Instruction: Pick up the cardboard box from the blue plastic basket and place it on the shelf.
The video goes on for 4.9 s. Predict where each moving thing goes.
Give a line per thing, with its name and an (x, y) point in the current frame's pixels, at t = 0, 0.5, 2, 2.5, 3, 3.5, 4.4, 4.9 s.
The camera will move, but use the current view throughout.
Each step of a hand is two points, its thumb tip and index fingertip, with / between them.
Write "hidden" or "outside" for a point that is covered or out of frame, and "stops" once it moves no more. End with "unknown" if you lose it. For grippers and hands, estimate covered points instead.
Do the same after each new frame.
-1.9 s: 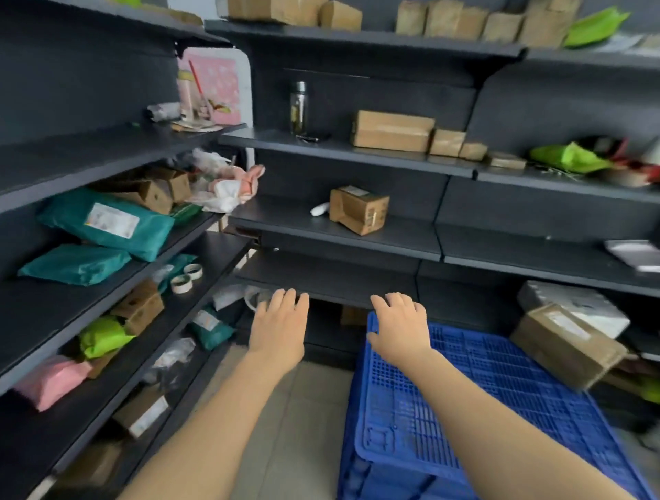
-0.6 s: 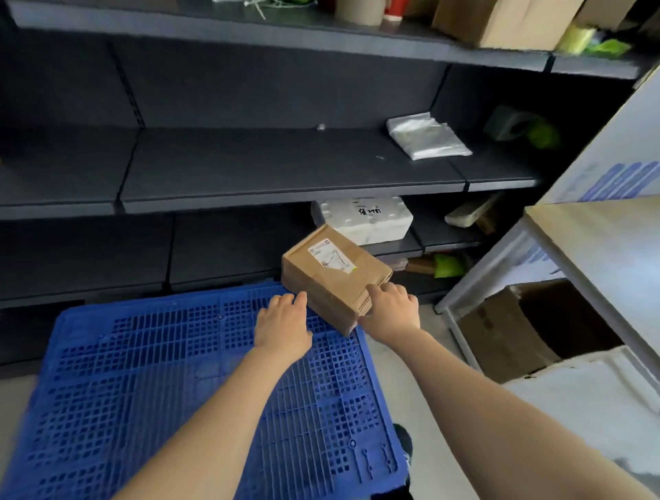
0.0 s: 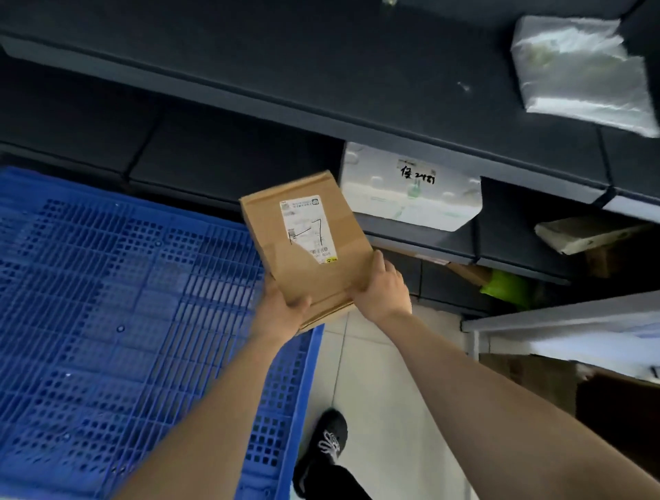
cardboard box with torn label: (307, 247) (270, 276) hidden hidden hidden hidden hidden hidden
left hand: (310, 296)/(277, 271) (248, 344)/(215, 307) unknown
right hand: (348, 284)/(375, 255) (294, 320)/(334, 291) unknown

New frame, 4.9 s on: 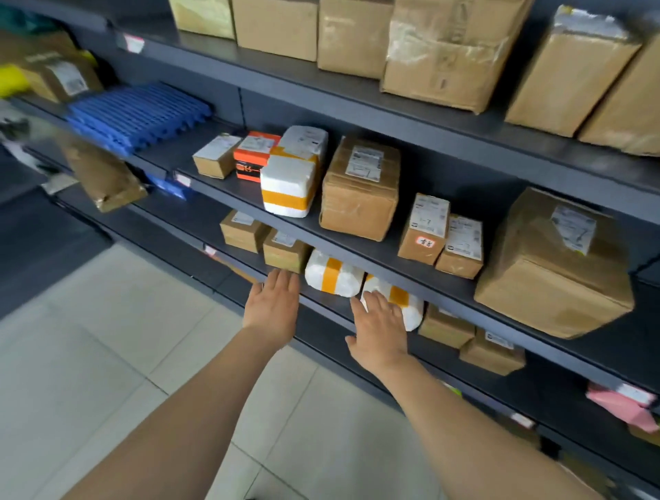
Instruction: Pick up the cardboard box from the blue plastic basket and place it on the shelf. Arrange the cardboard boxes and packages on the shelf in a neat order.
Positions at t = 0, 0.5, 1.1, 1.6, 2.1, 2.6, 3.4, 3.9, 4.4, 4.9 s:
small cardboard box marked 1-8: (286, 249) (286, 249) (286, 249) (279, 244) (273, 245) (269, 246) (276, 250) stops
white foam package with orange tape: (334, 273) (334, 273) (334, 273) (334, 273) (334, 273) (334, 273) (332, 267) (318, 268) stops
white foam package with orange tape: (397, 302) (397, 302) (397, 302) (397, 302) (397, 302) (397, 302) (380, 289) (365, 293) (365, 294) (371, 296)
left hand: (284, 313)/(295, 273) (212, 277)/(223, 242) (224, 244)/(235, 222) (245, 245)/(247, 221) (245, 243)/(248, 223) (242, 243)/(248, 220) (326, 282)/(339, 256) (305, 281)/(322, 258) (315, 284)/(330, 257) (413, 323)/(428, 300)
right hand: (344, 329)/(352, 293) (269, 294)/(279, 267) (268, 264)/(280, 246) (268, 254)/(282, 241) (265, 256)/(274, 243) (263, 257)/(276, 238) (359, 308)/(384, 280) (341, 298)/(365, 279) (344, 298)/(368, 278) (451, 334)/(467, 326)

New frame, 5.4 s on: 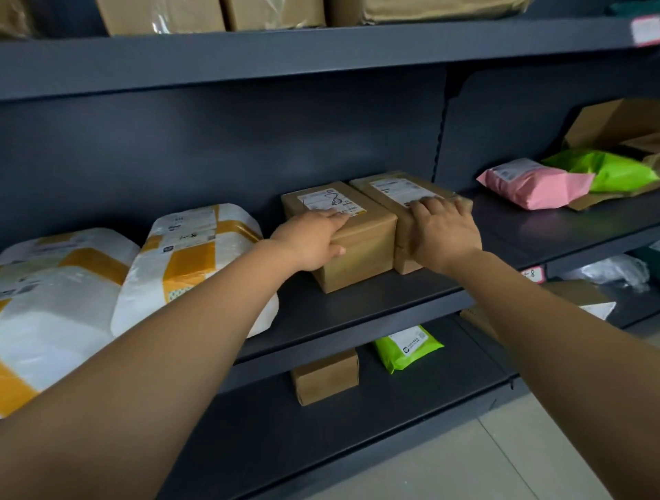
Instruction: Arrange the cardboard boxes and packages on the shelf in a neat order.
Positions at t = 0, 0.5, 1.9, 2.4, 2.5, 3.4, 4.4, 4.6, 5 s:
small cardboard box with scribbled label: (345, 232) (311, 257) (302, 244) stops
small cardboard box with long label: (410, 213) (388, 236) (393, 224) stops
left hand: (345, 248)/(346, 206) (300, 273)/(314, 229) unknown
right hand: (412, 239)/(410, 202) (390, 262)/(382, 217) unknown

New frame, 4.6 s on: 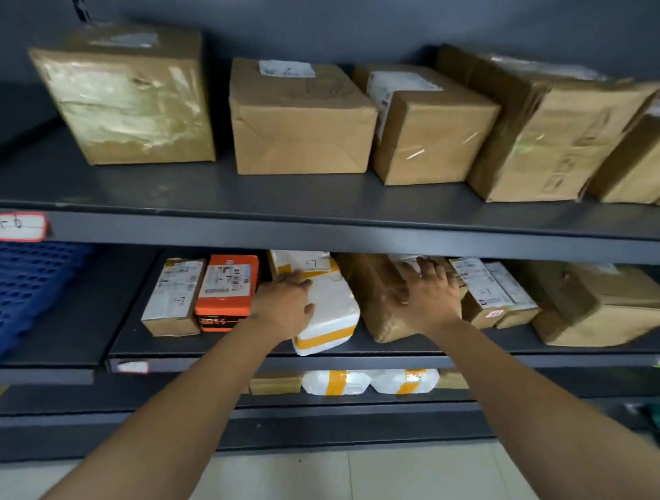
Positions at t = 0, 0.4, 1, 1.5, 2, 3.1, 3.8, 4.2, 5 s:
long white foam box with orange tape: (318, 301) (324, 301) (306, 296) (302, 293) (303, 293) (306, 299) stops
taped cardboard box marked 1-7: (394, 296) (401, 293) (389, 296) (376, 293) (374, 293) (391, 295) stops
narrow box with red-edged sticker: (481, 292) (481, 292) (481, 292) (481, 292) (481, 292) (485, 296) (453, 299) (437, 299) (439, 296)
small narrow labeled box: (515, 295) (515, 295) (515, 295) (515, 295) (515, 295) (506, 292) (478, 297) (464, 298) (468, 296)
left hand: (317, 301)/(310, 276) (319, 331)/(320, 280) (287, 315)/(301, 271) (285, 309)/(296, 268) (283, 308)/(293, 270) (497, 306)/(488, 267) (458, 303)/(465, 277) (435, 305)/(445, 279) (439, 307)/(444, 282)
right hand: (384, 290)/(400, 256) (381, 322)/(390, 265) (368, 314)/(373, 272) (360, 316)/(369, 281) (362, 316)/(366, 283) (533, 328)/(520, 294) (501, 322)/(485, 303) (483, 324)/(474, 306) (495, 323)/(485, 298)

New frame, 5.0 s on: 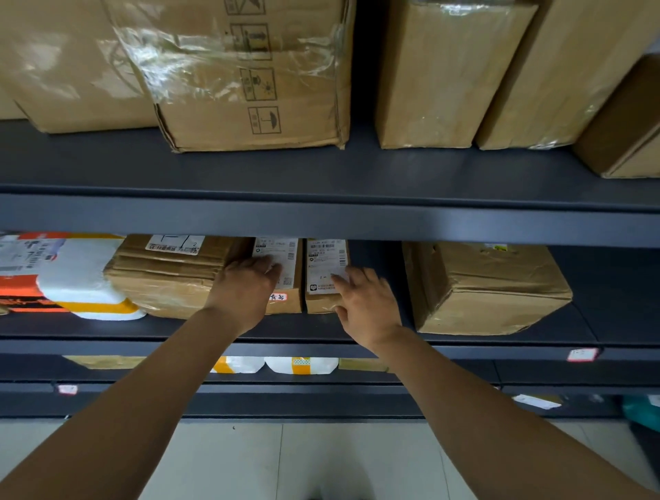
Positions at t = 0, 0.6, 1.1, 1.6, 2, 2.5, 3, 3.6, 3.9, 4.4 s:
cardboard box with torn label: (485, 287) (466, 288) (447, 289) (411, 285) (411, 282) (418, 279) (410, 282) stops
left hand: (259, 288)/(280, 258) (439, 300)/(447, 237) (436, 296)/(437, 238) (388, 288)/(393, 230) (384, 286)/(389, 228) (384, 283)/(390, 231) (341, 353)/(344, 293) outside outside outside
right hand: (340, 308)/(334, 278) (520, 285)/(535, 238) (510, 299)/(510, 249) (462, 291)/(464, 242) (456, 288)/(462, 243) (460, 287)/(464, 247) (478, 355)/(469, 300) (294, 305)/(243, 189) outside outside

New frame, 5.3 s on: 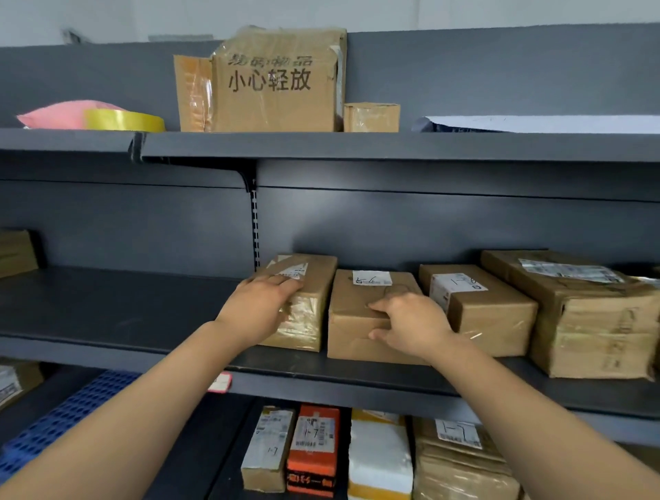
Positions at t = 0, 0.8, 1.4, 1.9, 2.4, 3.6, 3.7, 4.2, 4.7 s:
box wrapped in shiny yellowish tape: (293, 301) (293, 308) (323, 300) (323, 300) (323, 300) (323, 300) (323, 300) hidden hidden
cardboard box with label over edge: (480, 307) (480, 307) (480, 307) (490, 310) (486, 320) (501, 325) (502, 326) (607, 343) (607, 343)
left hand: (287, 307)/(305, 275) (299, 305)/(310, 281) (321, 277)/(320, 276) (516, 315)/(495, 271) (498, 333)/(490, 287) (492, 332)/(491, 290) (483, 330)/(488, 292) (609, 278)/(597, 252) outside
right hand: (365, 328)/(365, 299) (387, 331)/(389, 290) (567, 335)/(575, 269) (591, 334)/(573, 271) (589, 336)/(578, 274) outside outside outside outside

